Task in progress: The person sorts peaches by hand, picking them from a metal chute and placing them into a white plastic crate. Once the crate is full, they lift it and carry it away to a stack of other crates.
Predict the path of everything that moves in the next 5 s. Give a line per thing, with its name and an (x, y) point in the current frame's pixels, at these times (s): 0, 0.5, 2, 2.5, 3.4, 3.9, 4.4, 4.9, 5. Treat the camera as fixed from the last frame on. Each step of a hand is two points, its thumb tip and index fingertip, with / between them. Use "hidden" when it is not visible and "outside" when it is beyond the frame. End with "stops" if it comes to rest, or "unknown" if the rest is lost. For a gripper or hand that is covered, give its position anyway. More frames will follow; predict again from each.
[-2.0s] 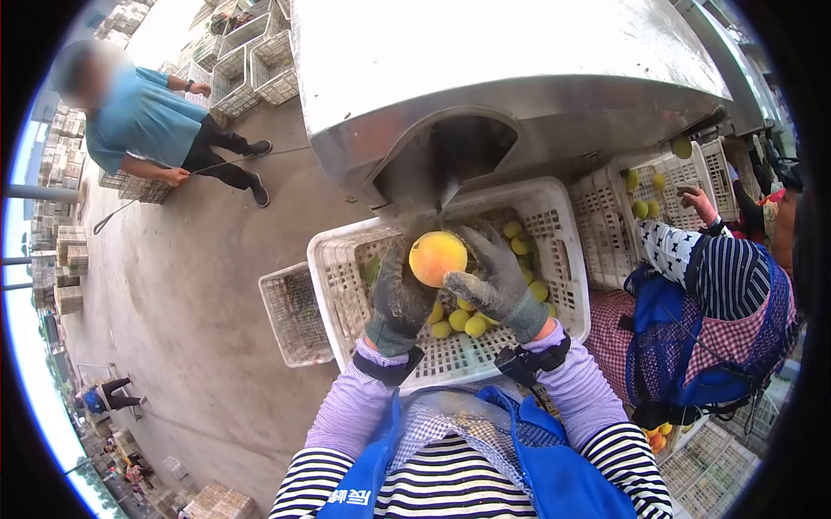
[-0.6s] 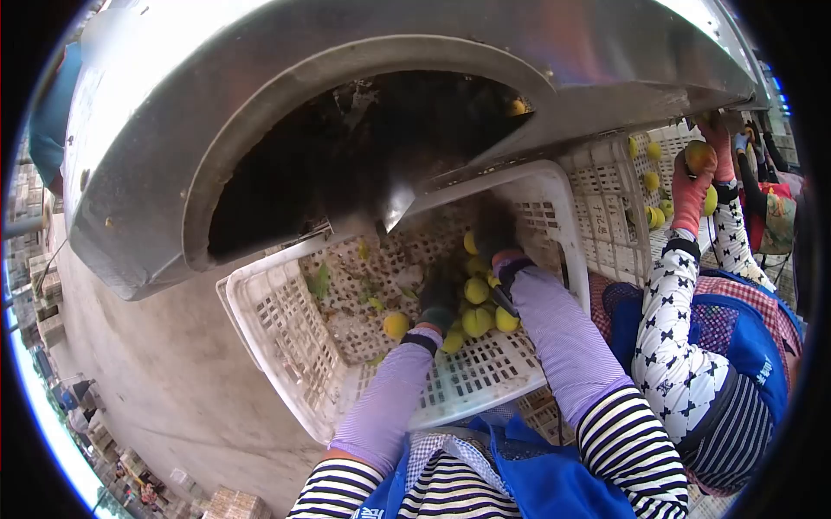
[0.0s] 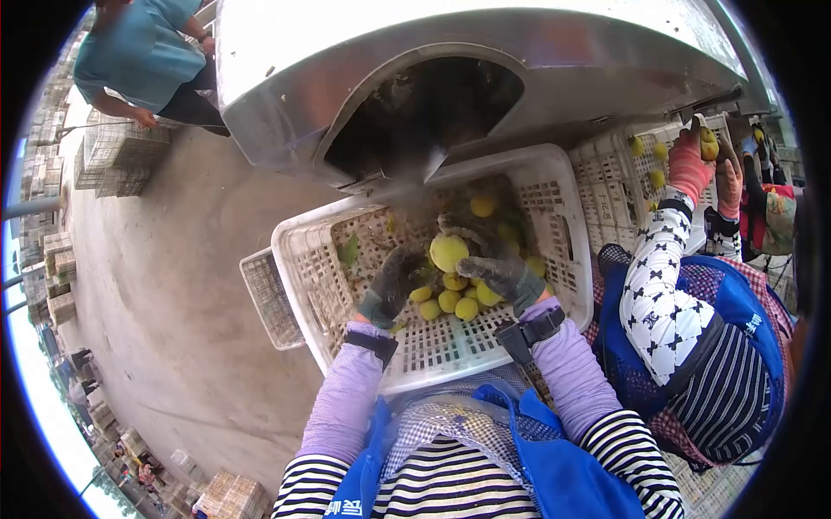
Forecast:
pale green peach: (449, 252) (455, 290) hidden hidden hidden hidden hidden hidden hidden
yellow-green peach: hidden hidden hidden (405, 323) (385, 300) (425, 321) (409, 216) hidden hidden
yellow peach: hidden hidden hidden (418, 350) (388, 341) (409, 358) (397, 329) (407, 311) (416, 306)
left hand: (403, 252)/(424, 248) (441, 291)/(447, 263) (468, 254)/(452, 227) (388, 340)/(417, 298) (376, 322)/(385, 280) (398, 325)/(400, 290) (402, 318)/(391, 283) (401, 322)/(395, 278) (391, 330)/(398, 287)
right hand: (457, 267)/(448, 231) (437, 318)/(461, 262) (459, 212)/(476, 183) (440, 351)/(455, 295) (388, 210)/(416, 164) (409, 355)/(429, 287) (404, 230)/(423, 190) (404, 337)/(419, 277) (408, 334)/(425, 276)

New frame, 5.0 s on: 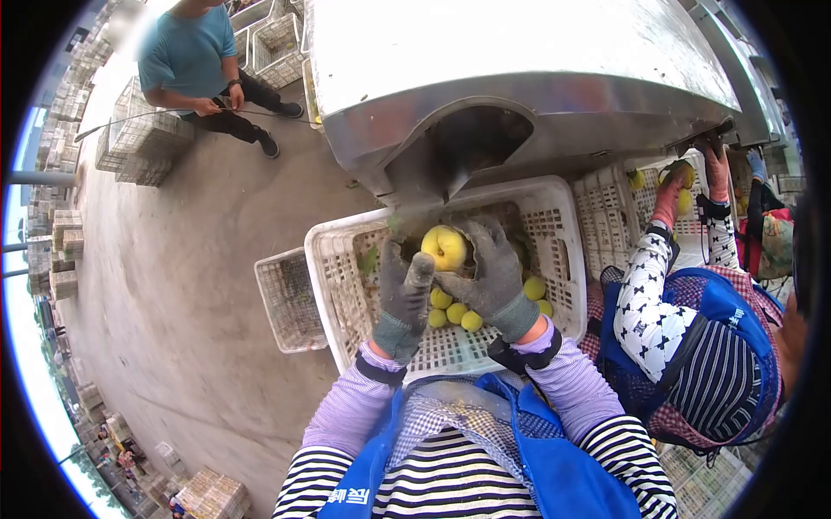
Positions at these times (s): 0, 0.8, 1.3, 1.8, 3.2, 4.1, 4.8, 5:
yellow peach: (443, 247) (439, 122) hidden hidden hidden hidden hidden hidden
orange-yellow peach: hidden hidden hidden (432, 311) (404, 264) hidden hidden hidden
pale yellow peach: hidden hidden hidden (421, 348) (398, 320) (415, 298) (455, 264) (465, 268)
left hand: (423, 247)/(430, 221) (418, 280)/(399, 274) (454, 296)/(434, 282) (428, 310)/(445, 290) (382, 272)/(406, 245) (416, 266)/(418, 222) (462, 285)/(454, 249) (447, 270)/(445, 245)
right hand: (433, 278)/(453, 217) (456, 168)/(467, 149) (444, 231)/(455, 220) (458, 312)/(471, 258) (425, 171)/(450, 137) (416, 155)/(443, 121) (455, 293)/(476, 229) (460, 300)/(481, 239)

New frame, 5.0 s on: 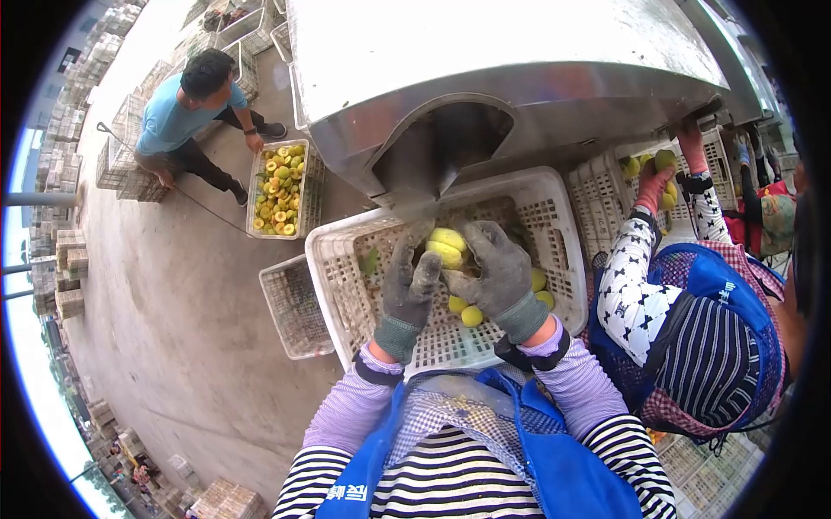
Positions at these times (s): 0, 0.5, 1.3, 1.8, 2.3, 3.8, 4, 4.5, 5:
pale yellow peach: (445, 248) (422, 171) hidden hidden hidden hidden hidden hidden hidden
red-blushed peach: hidden hidden hidden (414, 273) (396, 280) (419, 239) (431, 204) hidden hidden
creased yellow peach: hidden hidden hidden (430, 306) (415, 315) (419, 296) (426, 266) (394, 258) (434, 243)
left hand: (427, 249)/(427, 228) (393, 245)/(407, 237) (479, 272)/(457, 259) (397, 285)/(434, 264) (391, 303)/(405, 266) (410, 261)/(412, 216) (418, 236)/(416, 199) (415, 264)/(383, 219) (414, 255)/(418, 227)
right hand: (443, 278)/(458, 221) (422, 181)/(431, 157) (501, 260)/(506, 242) (454, 308)/(471, 249) (442, 302)/(459, 246) (417, 274)/(438, 211) (429, 230)/(452, 187) (411, 220)/(428, 164) (433, 266)/(455, 216)

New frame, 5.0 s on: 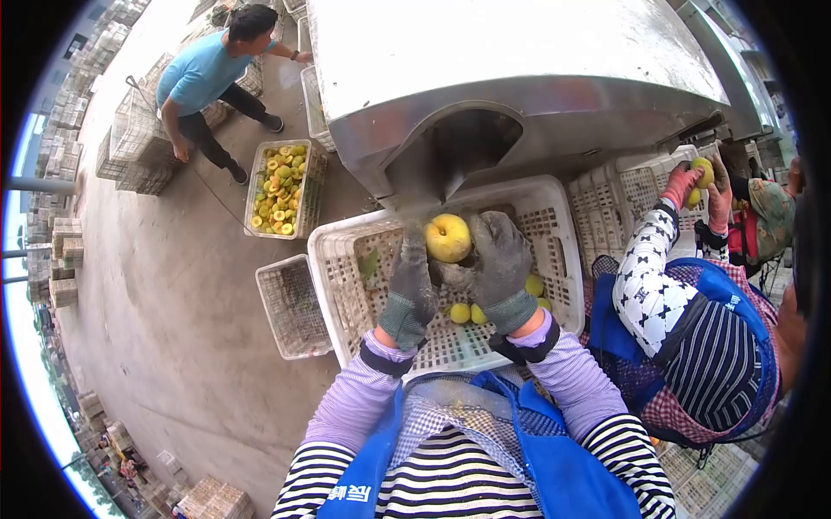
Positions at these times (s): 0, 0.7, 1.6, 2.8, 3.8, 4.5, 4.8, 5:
yellow peach: hidden hidden (451, 273) (428, 131) hidden hidden hidden hidden
left hand: (429, 247)/(431, 221) (464, 304)/(452, 305) (456, 241)/(459, 225) (394, 189)/(405, 180) (497, 270)/(490, 259) (410, 228)/(440, 223) (413, 232)/(440, 223) (393, 228)/(435, 222)
right hand: (444, 261)/(468, 211) (500, 249)/(508, 242) (463, 273)/(490, 212) (423, 145)/(440, 122) (492, 232)/(500, 217) (471, 250)/(477, 208) (472, 247)/(479, 202) (465, 243)/(479, 201)

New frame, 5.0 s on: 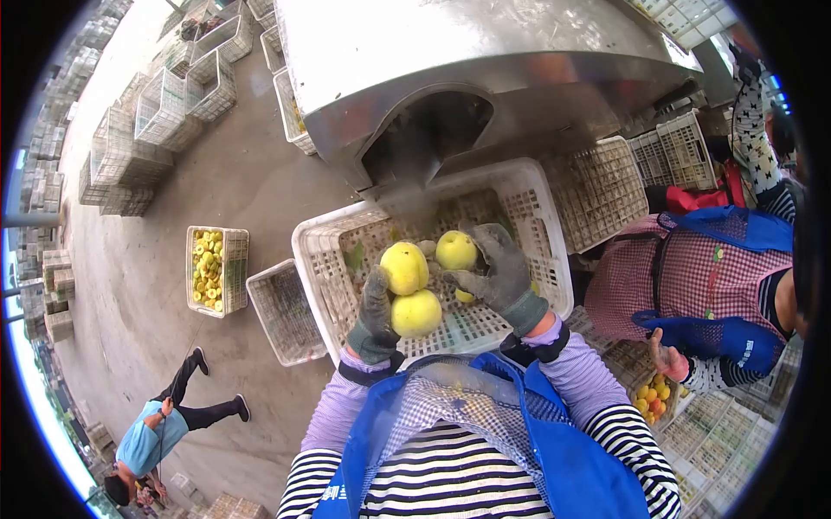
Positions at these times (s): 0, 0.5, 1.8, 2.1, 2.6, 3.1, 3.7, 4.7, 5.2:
yellow peach: (404, 267) (401, 249) hidden hidden hidden hidden hidden hidden hidden
pale yellow peach: (415, 313) (407, 297) (405, 251) (427, 241) (433, 238) (399, 121) hidden hidden hidden
left hand: (370, 266)/(417, 248) (379, 261)/(405, 251) (421, 258)/(391, 214) (383, 235)/(412, 219) (421, 244)/(414, 222) (416, 255)/(408, 245) (462, 285)/(458, 272) (391, 232)/(400, 210) (398, 248)/(401, 227)
right hand: (453, 270)/(465, 221) (396, 135)/(415, 112) (411, 220)/(419, 153) (429, 269)/(428, 213) (429, 263)/(447, 208) (424, 152)/(431, 131) (495, 268)/(495, 250) (413, 208)/(435, 173) (398, 185)/(415, 144)

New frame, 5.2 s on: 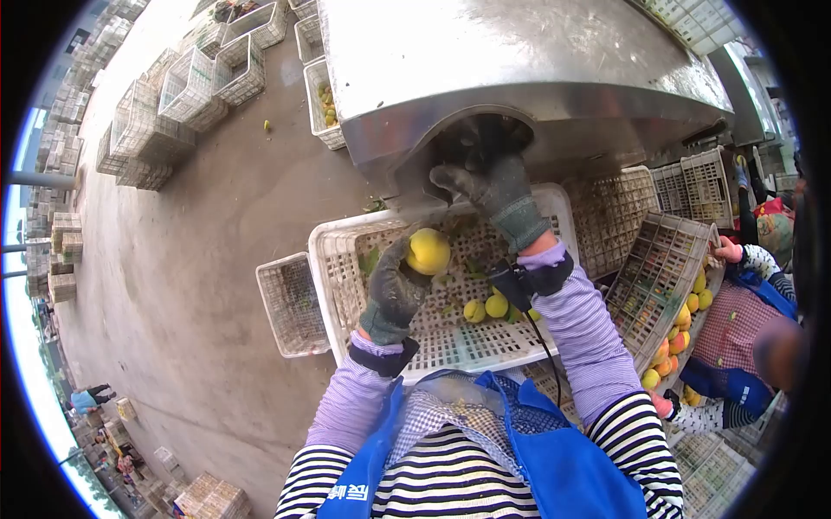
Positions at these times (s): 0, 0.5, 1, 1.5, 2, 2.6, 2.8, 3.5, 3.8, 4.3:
yellow peach: (427, 252) (449, 179) hidden hidden hidden hidden hidden hidden hidden hidden
small orange peach: (503, 284) (503, 284) (503, 284) (503, 284) (490, 270) (475, 245) (452, 179) (441, 164) hidden hidden
large yellow peach: hidden hidden hidden hidden (445, 270) (432, 262) (411, 237) (422, 247) (418, 243) (454, 234)
green peach: hidden hidden hidden hidden (462, 302) (449, 296) (434, 274) (429, 300) (431, 293) (456, 299)
left hand: (424, 250)/(430, 228) (401, 235)/(436, 228) (484, 313)/(471, 291) (485, 296)/(475, 283) (437, 291)/(459, 267) (419, 289)/(443, 249) (403, 265)/(423, 233) (413, 264)/(427, 240) (406, 254)/(433, 240) (457, 267)/(436, 218)
right hand: (434, 181)/(455, 141) (441, 202)/(465, 170) (509, 248)/(513, 242) (502, 278)/(499, 264) (492, 297)/(504, 245) (469, 270)/(493, 216) (447, 199)/(465, 167) (443, 255)/(472, 192) (454, 218)/(474, 172) (441, 261)/(465, 201)

